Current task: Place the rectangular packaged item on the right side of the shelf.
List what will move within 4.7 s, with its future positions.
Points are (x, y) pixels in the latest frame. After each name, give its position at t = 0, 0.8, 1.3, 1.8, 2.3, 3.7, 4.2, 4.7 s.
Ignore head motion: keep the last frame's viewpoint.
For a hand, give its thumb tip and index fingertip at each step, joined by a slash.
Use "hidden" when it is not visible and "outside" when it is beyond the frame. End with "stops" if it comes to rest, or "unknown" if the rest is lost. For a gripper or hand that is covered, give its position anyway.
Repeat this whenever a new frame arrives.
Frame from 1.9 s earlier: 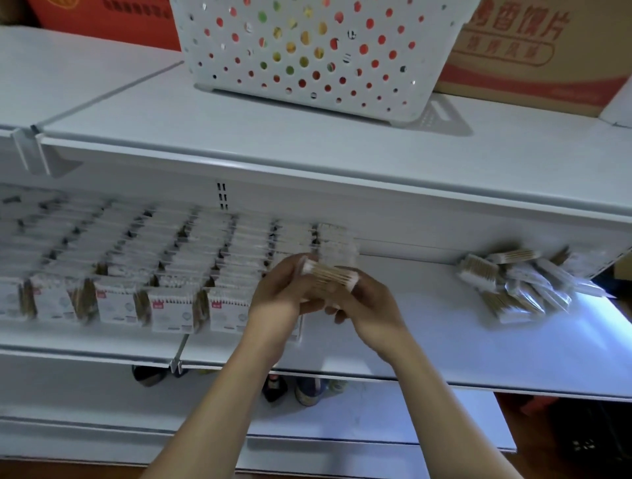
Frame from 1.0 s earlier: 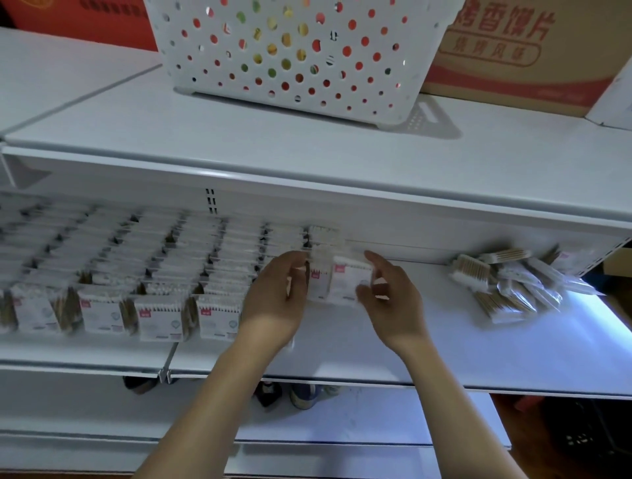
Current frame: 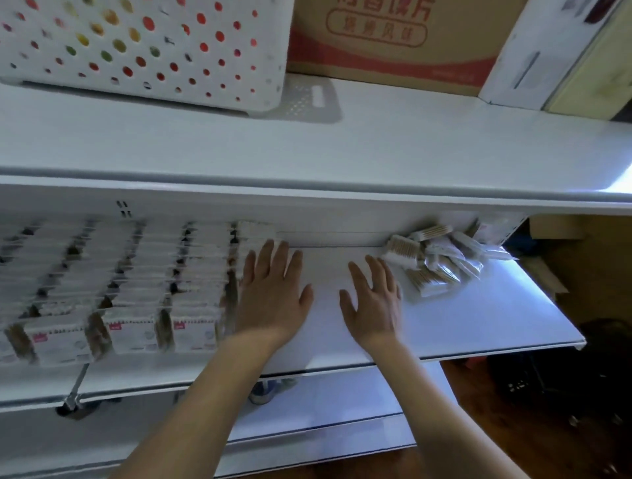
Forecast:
cotton swab packet: (428, 282) (428, 282) (436, 266) (440, 270) (428, 271) hidden hidden hidden
cotton swab packet: (491, 231) (491, 231) (499, 241) (489, 251) (508, 278) hidden hidden hidden
cotton swab packet: hidden (463, 267) (463, 267) (463, 267) hidden (441, 271) (403, 286) (349, 296)
cotton swab packet: hidden (514, 249) (514, 249) (514, 249) (514, 249) (514, 249) (502, 269) (437, 307)
left hand: (311, 276)/(295, 242) (473, 290)/(448, 261) (493, 270)/(467, 245) (482, 273)/(474, 259) (468, 269)/(463, 267) (486, 267)/(471, 263) (443, 279)/(428, 277) (413, 291)/(397, 285)
right hand: (345, 291)/(354, 267) (492, 248)/(500, 219) (499, 245)/(500, 231) (483, 266)/(483, 247) (523, 266)/(512, 272) (509, 280)/(500, 262) (489, 288)/(495, 274) (427, 340)/(430, 297)

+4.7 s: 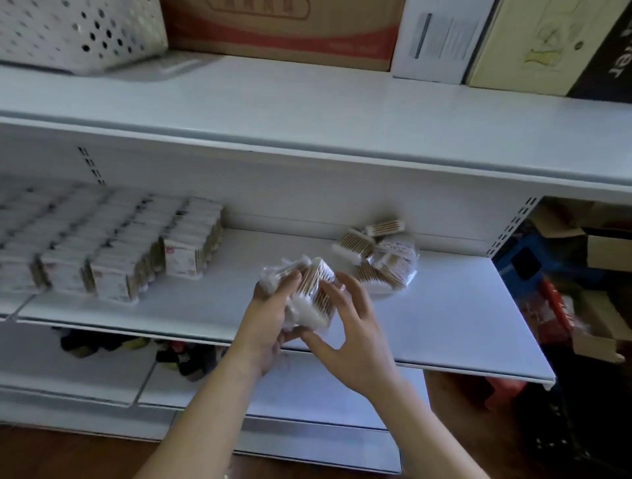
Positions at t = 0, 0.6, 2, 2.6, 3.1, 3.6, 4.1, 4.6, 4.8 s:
cotton swab packet: hidden hidden hidden hidden hidden hidden (64, 267) (78, 280) (77, 282)
cotton swab packet: hidden hidden hidden hidden (94, 276) (79, 281) (105, 285) (153, 284) (159, 287)
cotton swab packet: (275, 280) (165, 279) (115, 284) (122, 282) (145, 276) (170, 275) (138, 267) hidden hidden
cotton swab packet: (315, 291) (172, 268) (125, 253) hidden hidden hidden hidden hidden hidden
left hand: (299, 273)/(299, 268) (136, 265)/(149, 258) (80, 261)/(96, 262) (94, 258)/(102, 251) (74, 256)/(85, 249) (46, 263)/(59, 258) (81, 258)/(87, 252) (59, 264)/(67, 266) (66, 267)/(68, 278)
right hand: (306, 327)/(322, 283) (191, 281)/(198, 256) (97, 287)/(107, 278) (121, 302)/(111, 284) (152, 278)/(148, 243) (173, 282)/(175, 264) (135, 272)/(152, 253) (167, 280)/(154, 264) (166, 282)/(164, 275)

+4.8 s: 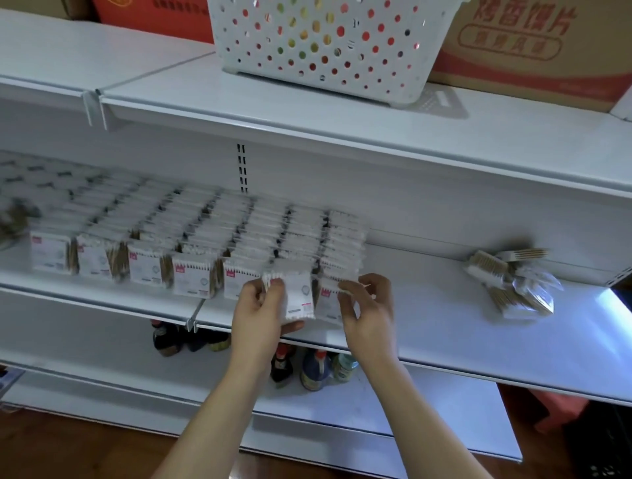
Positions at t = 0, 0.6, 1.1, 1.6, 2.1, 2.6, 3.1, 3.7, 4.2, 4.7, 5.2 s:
cotton swab packet: (293, 294) (352, 299) (407, 255) (375, 235) stops
cotton swab packet: (535, 292) (535, 292) (535, 292) (535, 292) (535, 292) hidden hidden (506, 291) (500, 281) (479, 281) (458, 282)
cotton swab packet: hidden hidden hidden hidden hidden hidden hidden (529, 272) (538, 285) (507, 303) hidden
cotton swab packet: hidden hidden hidden hidden hidden hidden hidden hidden (589, 297) (543, 287) (500, 304)
cotton swab packet: hidden hidden hidden hidden hidden hidden hidden hidden (525, 268) (525, 268) (505, 271)
left hand: (280, 279)/(279, 289) (343, 300)/(349, 281) (389, 287)/(363, 244) (381, 281)/(357, 245) (391, 271)/(372, 235) (482, 299)/(463, 263) (535, 291)/(500, 283) (528, 291)/(521, 291) (535, 275)/(527, 282) (513, 284)/(502, 288) (495, 291)/(487, 281)
right hand: (342, 297)/(338, 289) (362, 299)/(361, 274) (418, 257)/(416, 239) (386, 243)/(383, 224) (401, 252)/(404, 231) (530, 288)/(542, 277) (543, 282)/(536, 267) (535, 289)/(534, 265) (554, 311)/(544, 300) (540, 305)/(556, 290) (509, 281)/(509, 269)

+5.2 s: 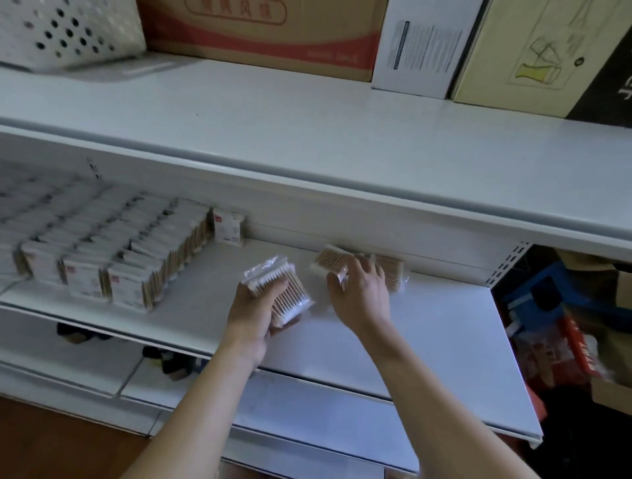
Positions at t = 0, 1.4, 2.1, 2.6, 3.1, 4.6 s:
cotton swab packet: (283, 294) (143, 258) (109, 245) (115, 246) (119, 258) (206, 246)
cotton swab packet: (333, 262) (194, 239) (228, 235) (230, 233) (174, 223) (174, 223)
left hand: (288, 280)/(286, 270) (145, 207)/(159, 212) (107, 212)/(108, 197) (115, 215)/(118, 201) (124, 221)/(123, 208) (117, 223)/(105, 210)
right hand: (332, 272)/(342, 261) (204, 244)/(206, 223) (234, 242)/(234, 227) (233, 238)/(245, 216) (130, 257)/(128, 247) (221, 248)/(223, 231)

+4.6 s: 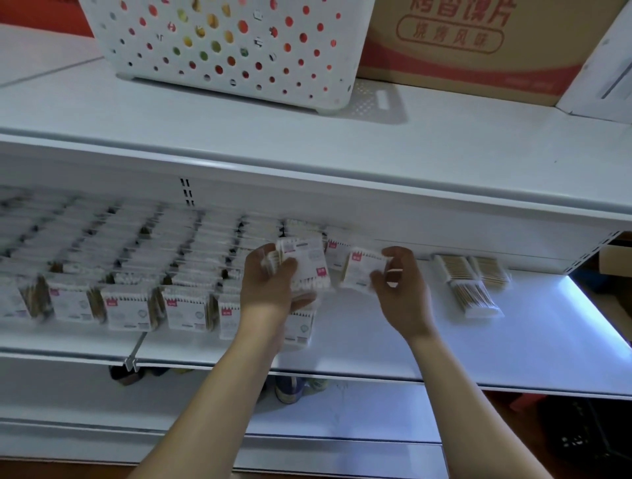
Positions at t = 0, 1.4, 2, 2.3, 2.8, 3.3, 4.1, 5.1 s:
cotton swab packet: hidden hidden (316, 270) (301, 274) (301, 278) (343, 270) (363, 279) (341, 279)
cotton swab packet: (305, 263) (347, 267) (385, 271) (352, 270) (340, 267) (339, 267) (336, 268) hidden
cotton swab packet: (364, 271) hidden (343, 260) hidden hidden hidden hidden hidden
left hand: (291, 259)/(282, 247) (332, 264)/(317, 243) (301, 248)/(303, 251) (281, 252)/(287, 258) (279, 256)/(285, 263) (322, 245)/(315, 245) (324, 274)/(317, 243) (424, 295)/(411, 265)
right hand: (376, 270)/(383, 254) (354, 277)/(371, 284) (388, 270)/(392, 241) (356, 267)/(358, 251) (345, 264)/(352, 249) (356, 284)/(357, 266) (374, 280)/(373, 256) (460, 304)/(490, 286)

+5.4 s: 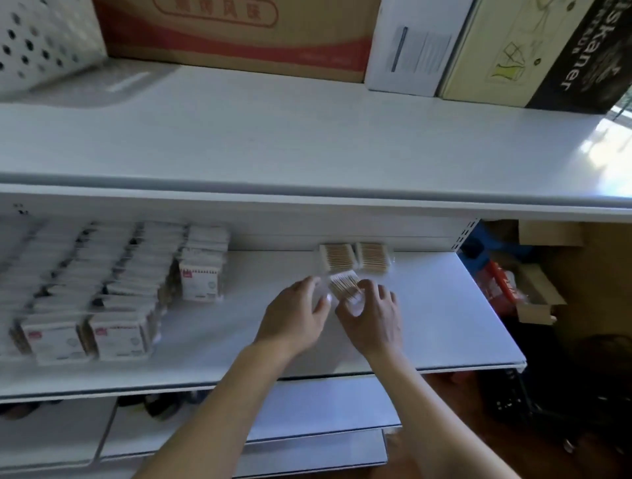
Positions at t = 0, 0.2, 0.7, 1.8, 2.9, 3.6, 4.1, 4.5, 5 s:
cotton swab packet: (345, 286) (327, 277) (301, 304) (280, 302) (74, 302) (67, 297) (29, 315) (41, 310) (58, 312)
cotton swab packet: (338, 257) (338, 257) (333, 265) (301, 299) (127, 294) (131, 310) (103, 320) (119, 312) (124, 317)
cotton swab packet: (373, 258) (373, 258) (373, 258) (347, 268) (144, 299) (182, 285) (197, 289) (170, 294) hidden
left hand: (328, 292)/(319, 278) (334, 277)/(334, 276) (297, 294)/(289, 292) (296, 287)/(284, 287) (118, 294)/(91, 261) (110, 294)/(107, 275) (70, 303)/(73, 287) (86, 296)/(84, 284) (96, 297)/(100, 285)
right hand: (341, 303)/(357, 290) (335, 305)/(337, 293) (354, 278)/(347, 277) (349, 279)/(354, 267) (127, 331)/(153, 267) (201, 282)/(199, 254) (204, 286)/(202, 271) (173, 288)/(167, 295) (149, 344)/(121, 324)

